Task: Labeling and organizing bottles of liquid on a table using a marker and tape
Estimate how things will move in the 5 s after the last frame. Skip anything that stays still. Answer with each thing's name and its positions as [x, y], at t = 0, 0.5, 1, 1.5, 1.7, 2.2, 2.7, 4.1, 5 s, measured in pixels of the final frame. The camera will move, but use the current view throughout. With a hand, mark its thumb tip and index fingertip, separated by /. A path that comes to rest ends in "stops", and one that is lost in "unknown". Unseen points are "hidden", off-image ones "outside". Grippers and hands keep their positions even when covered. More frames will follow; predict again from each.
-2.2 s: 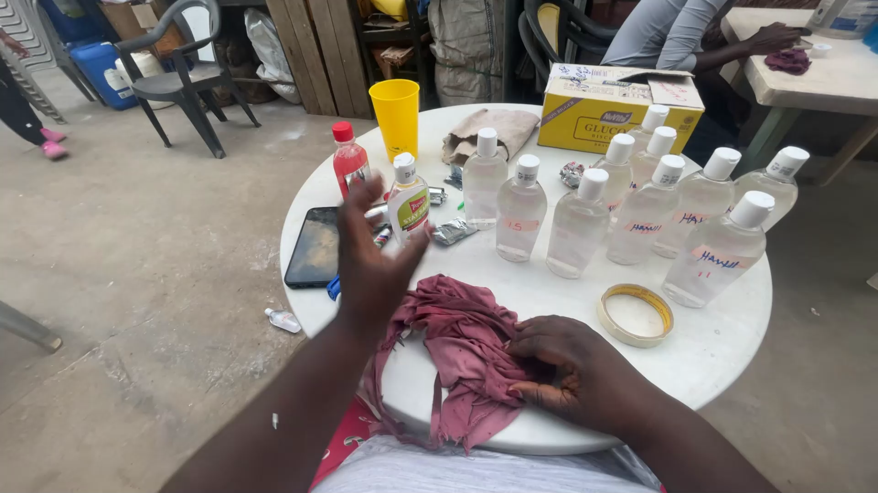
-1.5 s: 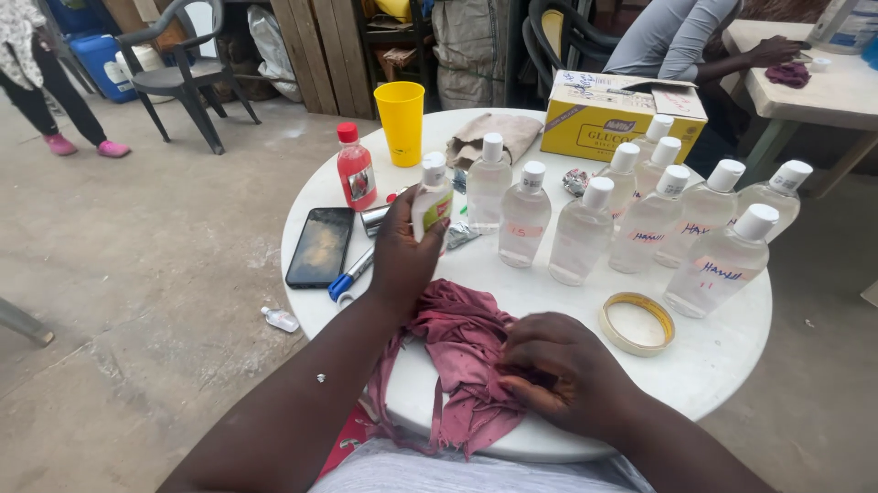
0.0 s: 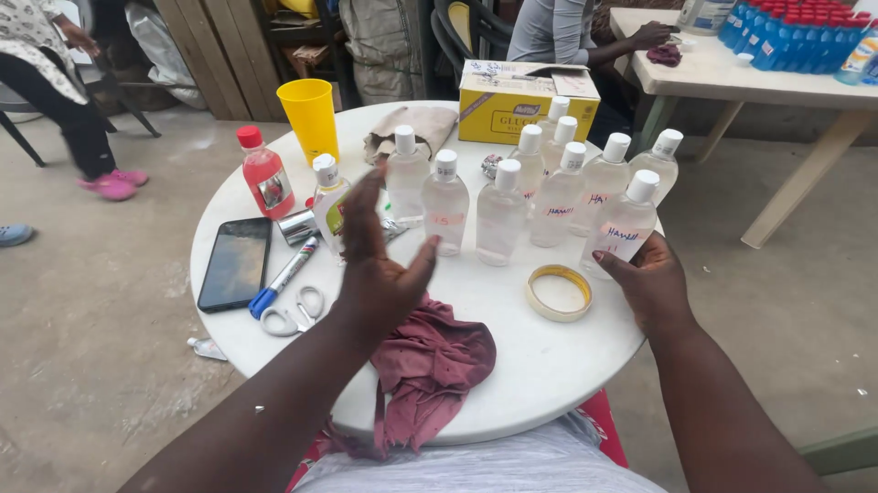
clear bottle with white cap and blue writing: [620, 230] [598, 220] [596, 218] [595, 212] [595, 211] [594, 214] [592, 208] [592, 205] [593, 199]
clear bottle with white cap and blue writing: [599, 189] [599, 189] [599, 189] [599, 189] [599, 189] [599, 189] [595, 162] [602, 160] [611, 153]
clear bottle with marked white cap: [654, 168] [654, 168] [643, 180] [633, 171] [633, 169] [627, 163] [626, 158] [627, 157] [630, 146]
left hand: [431, 241]/[383, 169] [456, 265]/[431, 200] [461, 278]/[447, 208] [460, 282]/[451, 211] [460, 282]/[451, 213] [460, 284]/[454, 215] [465, 286]/[459, 218] [469, 286]/[464, 218] [476, 283]/[471, 214]
right hand: [589, 254]/[617, 234] [572, 246]/[589, 225] [572, 241]/[671, 184] [574, 236]/[655, 183] [572, 237]/[649, 178] [566, 252]/[646, 186] [558, 246]/[636, 179] [557, 244]/[632, 181] [565, 237]/[650, 165]

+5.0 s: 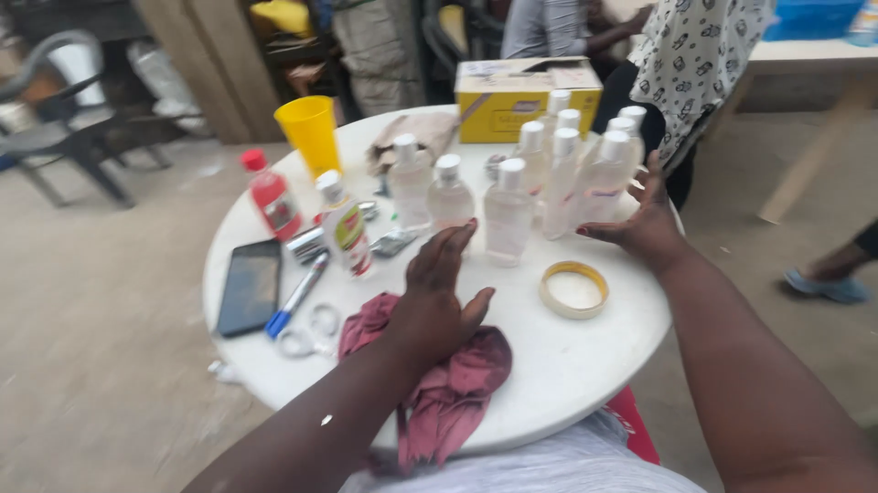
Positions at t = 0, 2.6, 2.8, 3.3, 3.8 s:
left hand: [484, 291]/[472, 222] [490, 321]/[452, 196] [516, 287]/[505, 240] [571, 363]/[576, 361] [434, 311]/[434, 298]

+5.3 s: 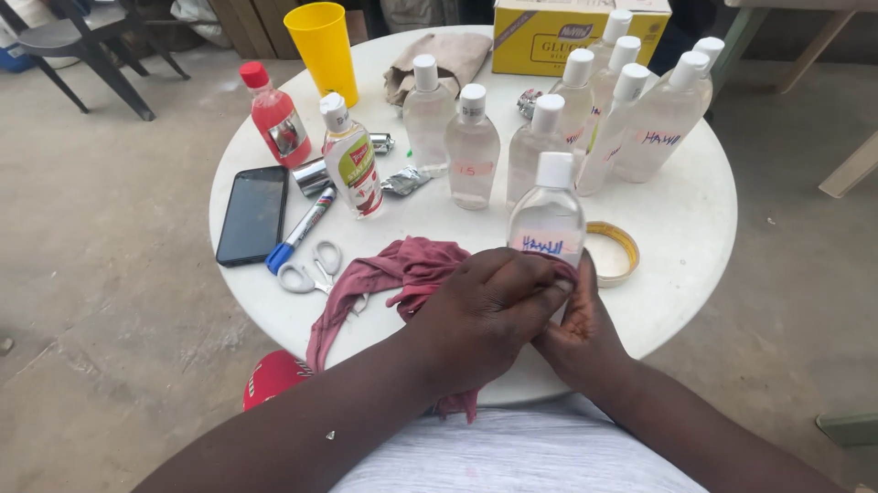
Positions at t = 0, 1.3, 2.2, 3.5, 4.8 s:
maroon cloth: [405, 288] [428, 317] [404, 294] stops
clear bottle with white cap and blue writing: [546, 233] [629, 175] [571, 251] [565, 245] [645, 185]
clear bottle with white cap and blue writing: [658, 126] [658, 126] [658, 126] [702, 150] [668, 117]
left hand: [547, 304]/[563, 287] [485, 298]/[496, 289] [573, 275]/[581, 224] [568, 271]/[570, 222] [581, 260]/[587, 244]
right hand: [527, 316]/[546, 252] [613, 211]/[627, 165] [672, 158]/[703, 153] [675, 178]/[687, 170] [525, 323]/[523, 280]

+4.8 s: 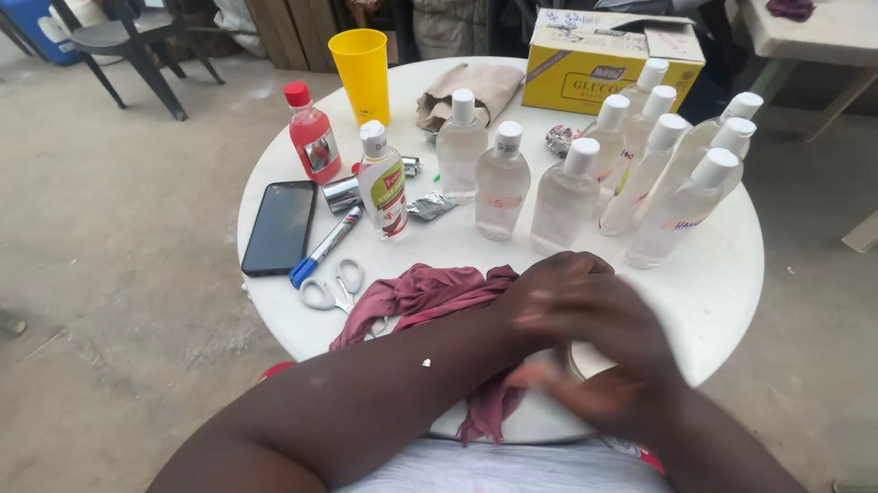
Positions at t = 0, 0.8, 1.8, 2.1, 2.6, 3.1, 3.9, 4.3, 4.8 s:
maroon cloth: [432, 304] [432, 304] [438, 371] [438, 347] [363, 287] stops
roll of masking tape: [587, 362] [587, 362] [638, 316] [604, 306] [514, 323] [472, 298] [524, 293] [523, 298] [519, 299]
left hand: [601, 290]/[608, 275] [592, 291]/[603, 270] [493, 439]/[500, 431] [467, 337]/[492, 301] [490, 317]/[510, 280] [452, 306]/[476, 278] [482, 302]/[487, 295] [478, 301]/[475, 307] [472, 297]/[471, 305]
right hand: [544, 351]/[546, 308] [400, 357]/[385, 335] [614, 337]/[635, 339] [608, 327]/[609, 325] [544, 352]/[532, 323] [483, 341]/[479, 338] [501, 333]/[494, 326] stops

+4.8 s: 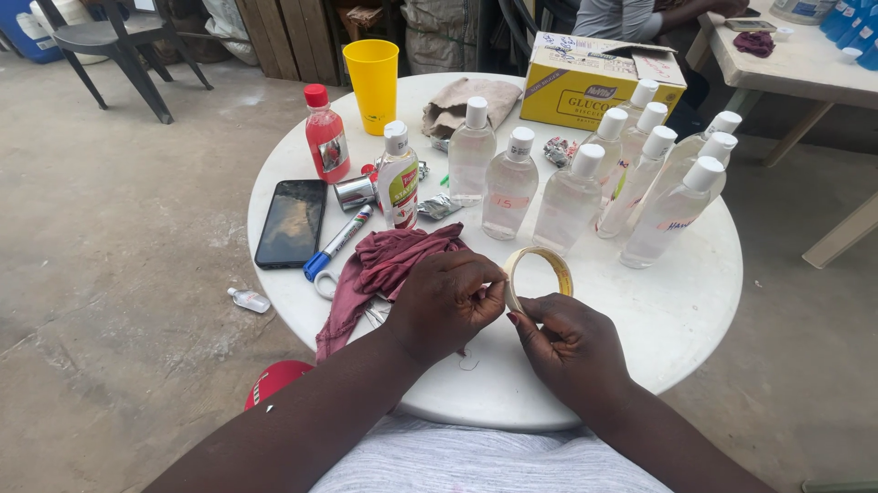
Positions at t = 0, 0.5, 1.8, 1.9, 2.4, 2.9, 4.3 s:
roll of masking tape: [539, 282] [542, 280] [539, 308] [551, 309] [563, 312] [570, 308] [563, 297]
left hand: [498, 279]/[499, 285] [515, 284]/[514, 278] [514, 323]/[512, 327] [516, 322]/[513, 324] [520, 318]/[514, 319] [514, 309]/[511, 306] [525, 333]/[579, 317]
right hand: [518, 318]/[512, 313] [524, 314]/[519, 314] [534, 336]/[557, 354] [547, 339]/[567, 355] [565, 343]/[583, 358] [571, 334]/[589, 355] [597, 325]/[573, 326]

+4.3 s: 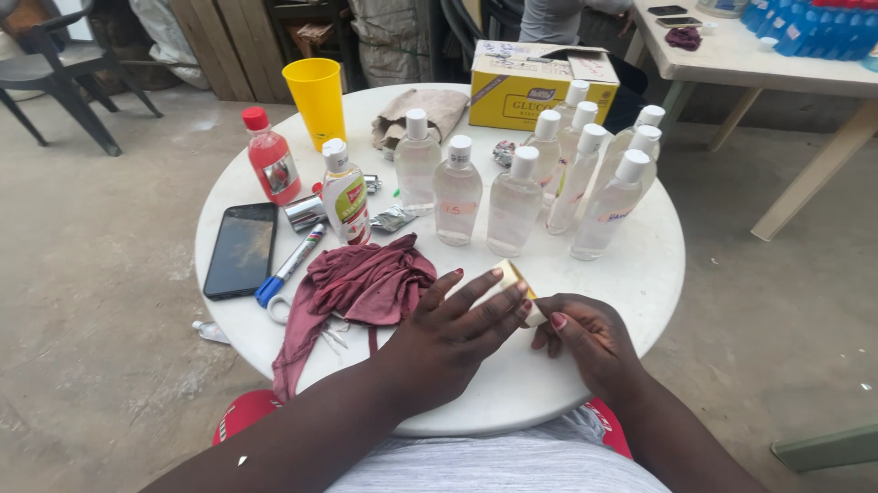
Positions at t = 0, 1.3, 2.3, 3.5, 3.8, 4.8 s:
roll of masking tape: [519, 293] [658, 259] stops
sanitizer bottle with green and red label: [344, 200] [344, 200] [377, 261] [538, 282] [532, 267] [347, 130]
left hand: [480, 332]/[528, 311] [485, 356]/[509, 348] [340, 198]/[359, 206] [425, 170]/[392, 150] [432, 184]/[424, 170] [377, 145]/[339, 119]
right hand: [550, 317]/[529, 320] [562, 319]/[564, 312] [532, 334]/[532, 334] [535, 312]/[543, 279] [531, 293]/[537, 258] [514, 333]/[511, 310]

